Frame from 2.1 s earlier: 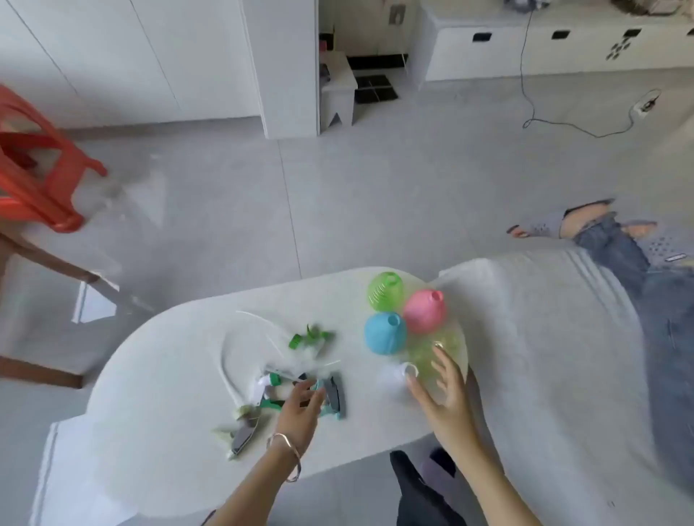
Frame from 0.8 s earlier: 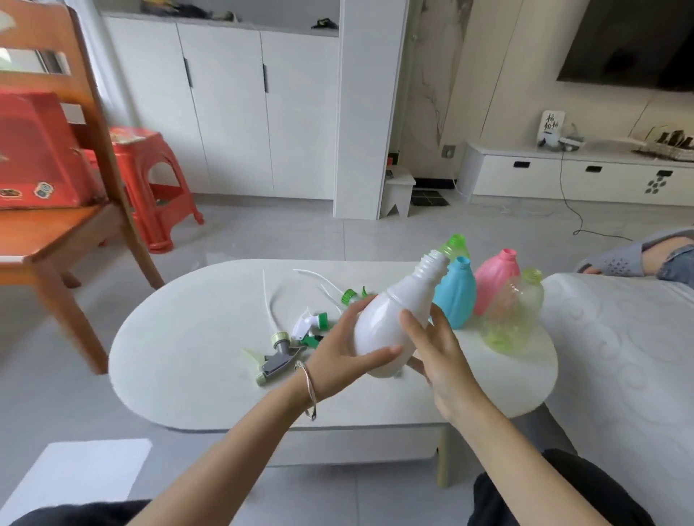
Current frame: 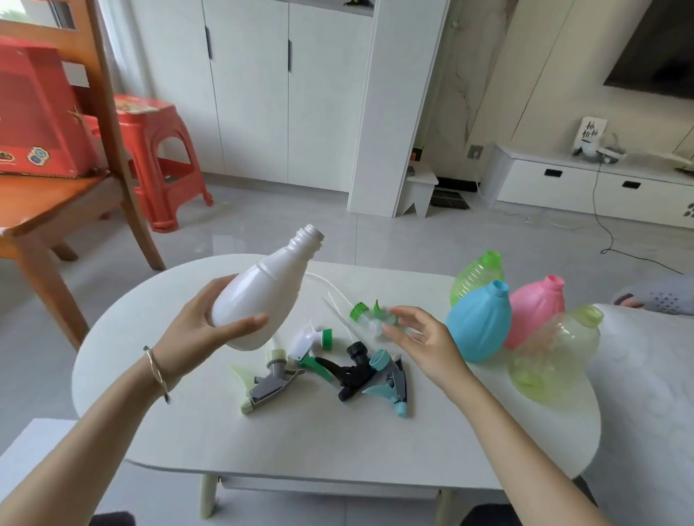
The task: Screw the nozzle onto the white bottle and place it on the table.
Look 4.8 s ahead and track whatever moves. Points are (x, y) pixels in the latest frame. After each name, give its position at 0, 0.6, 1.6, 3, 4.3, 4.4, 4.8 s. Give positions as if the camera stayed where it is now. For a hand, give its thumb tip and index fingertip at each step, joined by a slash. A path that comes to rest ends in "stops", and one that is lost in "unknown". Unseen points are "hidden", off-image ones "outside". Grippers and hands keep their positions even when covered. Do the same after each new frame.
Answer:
white plastic bottle: (264, 293) (282, 278) (244, 289) (258, 316) (312, 312) stops
translucent white and green spray nozzle: (374, 320) (374, 318) (436, 264) (437, 271) (416, 279) stops
left hand: (261, 321)/(256, 275) (282, 304)/(273, 268) (243, 308)/(230, 279) (238, 322)/(246, 296) (298, 334)/(297, 304) (280, 308)/(305, 314) (292, 320)/(293, 289)
right hand: (382, 328)/(386, 311) (363, 330)/(368, 304) (446, 261)/(421, 276) (448, 261)/(440, 271) (389, 285)/(385, 274) (386, 286)/(381, 275) (389, 283)/(388, 277)

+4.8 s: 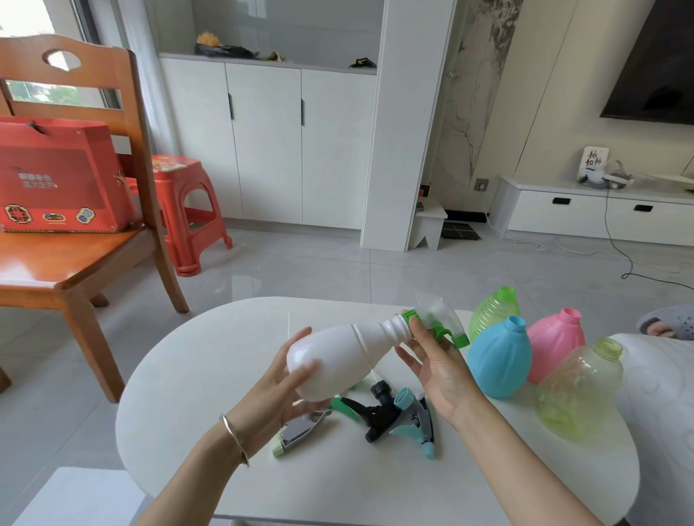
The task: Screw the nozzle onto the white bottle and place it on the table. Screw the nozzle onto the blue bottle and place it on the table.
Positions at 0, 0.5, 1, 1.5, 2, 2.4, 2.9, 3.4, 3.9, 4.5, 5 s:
white plastic bottle: (340, 357) (343, 373) (327, 410) (251, 354) (181, 301) (191, 314) stops
translucent white and green spray nozzle: (436, 320) (433, 312) (396, 314) (270, 251) (192, 220) (190, 247) (193, 245) (182, 244) stops
blue plastic bottle: (500, 358) (500, 358) (500, 358) (500, 358) (500, 358) (500, 358) (500, 358) (500, 358) (500, 358) (474, 351) (442, 339)
left hand: (322, 363)/(319, 332) (313, 357)/(341, 360) (331, 402)/(346, 396) (244, 328)/(262, 331) (175, 295)/(184, 275) (187, 311)/(188, 288) (189, 317)/(183, 288) (226, 325)/(214, 304) (437, 331)/(416, 305) (486, 380)/(457, 329) (458, 381)/(432, 305)
right hand: (410, 324)/(408, 318) (413, 316)/(398, 308) (376, 329)/(360, 331) (276, 344)/(288, 323) (176, 319)/(192, 278) (183, 326)/(196, 288) (186, 326)/(210, 280) (295, 306)/(306, 254) (493, 320)/(516, 278) (479, 347)/(497, 325) (464, 334)/(457, 317)

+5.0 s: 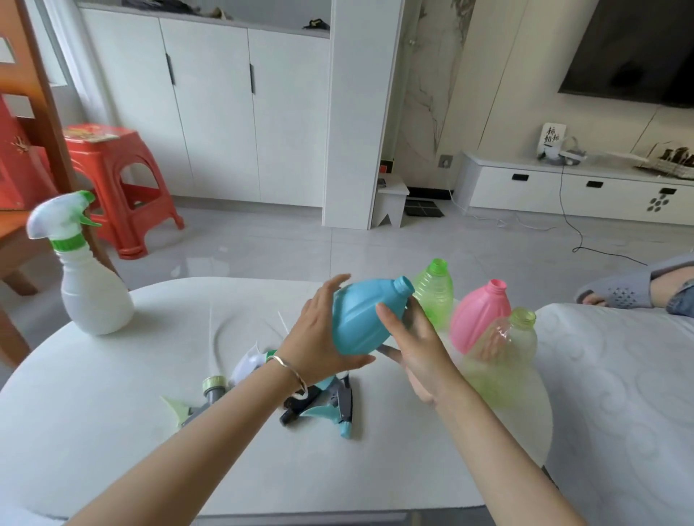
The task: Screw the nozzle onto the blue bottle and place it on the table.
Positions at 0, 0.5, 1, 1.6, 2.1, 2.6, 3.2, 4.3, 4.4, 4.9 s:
blue plastic bottle: (368, 314) (244, 341) (240, 341) (221, 340) (214, 347) (259, 383) (256, 355) (250, 362) (249, 364) (250, 347)
gray and blue spray nozzle: (339, 403) (339, 403) (334, 399) (358, 340) (371, 307) (334, 316) (336, 318) (325, 305) (322, 308) (330, 311)
left hand: (374, 357)/(351, 279) (248, 389)/(230, 311) (245, 389)/(224, 316) (223, 389)/(195, 320) (210, 390)/(189, 325) (231, 408)/(248, 358) (214, 360)/(257, 354) (202, 339)/(252, 378) (204, 338)/(251, 390) (212, 380)/(224, 322)
right hand: (376, 308)/(375, 291) (325, 419)/(325, 361) (330, 404)/(335, 381) (355, 334)/(357, 337) (372, 297)/(371, 297) (317, 321)/(307, 308) (303, 324)/(305, 306) (285, 323)/(288, 298) (289, 327)/(287, 300) (296, 315)/(298, 304)

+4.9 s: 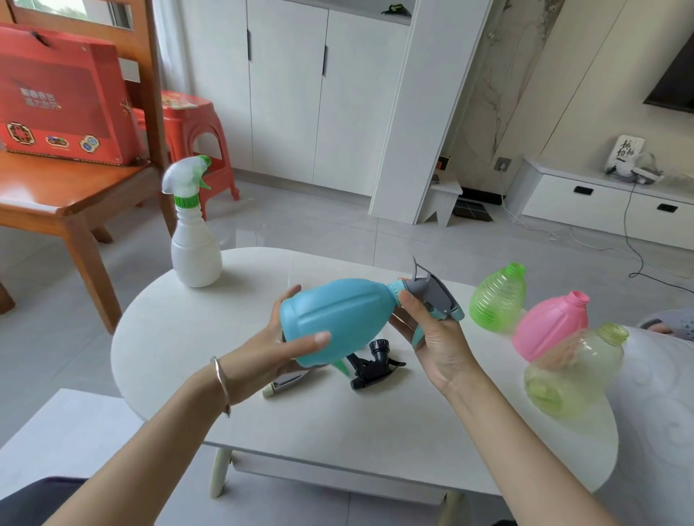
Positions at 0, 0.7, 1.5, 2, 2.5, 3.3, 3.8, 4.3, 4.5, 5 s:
blue plastic bottle: (337, 319) (335, 318) (343, 323) (343, 322) (343, 313) (326, 328) (270, 340) (203, 273) (189, 242) (229, 241)
gray and blue spray nozzle: (430, 297) (432, 292) (430, 294) (430, 295) (429, 297) (408, 277) (348, 257) (229, 178) (204, 146) (232, 164)
left hand: (329, 341)/(320, 292) (310, 310)/(337, 318) (308, 297)/(333, 298) (294, 297)/(326, 294) (325, 330)/(300, 283) (296, 311)/(328, 314) (248, 340)/(292, 335) (188, 281)/(201, 247) (166, 248)/(178, 214) (165, 222)/(139, 194)
right hand: (399, 296)/(399, 286) (405, 294)/(399, 277) (403, 295)/(398, 284) (404, 293)/(399, 285) (403, 294)/(399, 286) (387, 282)/(375, 274) (328, 274)/(319, 265) (243, 258)/(251, 260) (184, 249)/(205, 245) (213, 260)/(241, 230)

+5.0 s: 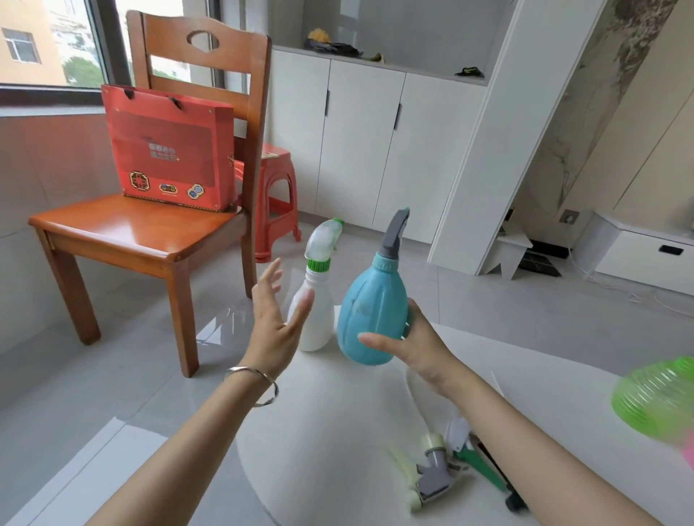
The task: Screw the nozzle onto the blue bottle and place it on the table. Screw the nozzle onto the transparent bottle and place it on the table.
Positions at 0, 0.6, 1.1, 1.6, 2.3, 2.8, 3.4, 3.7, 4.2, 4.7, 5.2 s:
blue plastic bottle: (373, 314) (361, 332) stops
gray and blue spray nozzle: (394, 235) (376, 269) stops
transparent yellowish bottle: outside outside outside outside outside outside (533, 410) (428, 386) (362, 391) (387, 373) (417, 387)
gray and pale green spray nozzle: (433, 476) (433, 476) (433, 476) (433, 476) (433, 476) (433, 476) (433, 476) (433, 476) (435, 476) (532, 374) (668, 391)
left hand: (313, 291)/(284, 258) (320, 318)/(300, 295) (321, 325)/(285, 296) (419, 376)/(384, 329) outside outside (588, 467)/(538, 381) (463, 433)/(429, 361) (391, 434)/(361, 365) (416, 416)/(387, 353) (445, 430)/(410, 370)
right hand: (360, 336)/(376, 299) (358, 358)/(362, 313) (364, 350)/(384, 297) (536, 393)/(550, 324) outside outside (672, 447)/(623, 407) (520, 457)/(515, 414) (432, 501)/(414, 443) (536, 382)/(518, 375) (667, 376)/(658, 378)

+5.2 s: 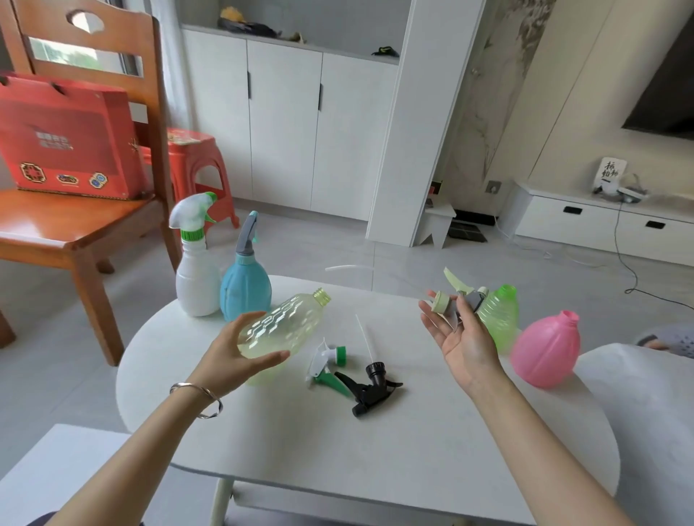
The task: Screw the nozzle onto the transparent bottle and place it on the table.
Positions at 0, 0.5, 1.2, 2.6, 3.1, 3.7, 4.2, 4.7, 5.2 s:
transparent yellowish bottle: (282, 331) (306, 348) (321, 347) (313, 338) (311, 346) (293, 337) (219, 331) (139, 317) (140, 300)
gray and pale green spray nozzle: (458, 305) (424, 307) (405, 306) (401, 315) (397, 326) (367, 291) (266, 245) (176, 222) (138, 218)
left hand: (286, 356)/(271, 316) (304, 375)/(297, 327) (286, 313)/(311, 331) (293, 334)/(286, 291) (300, 352)/(290, 314) (258, 319)/(275, 329) (228, 348)/(223, 300) (153, 329)/(145, 290) (142, 309)/(138, 283)
right hand: (459, 294)/(449, 296) (405, 311)/(405, 309) (379, 332)/(379, 324) (381, 328)/(375, 325) (376, 336)/(373, 334) (345, 309)/(341, 298) (243, 272)/(246, 263) (151, 246)/(154, 240) (130, 294)/(148, 270)

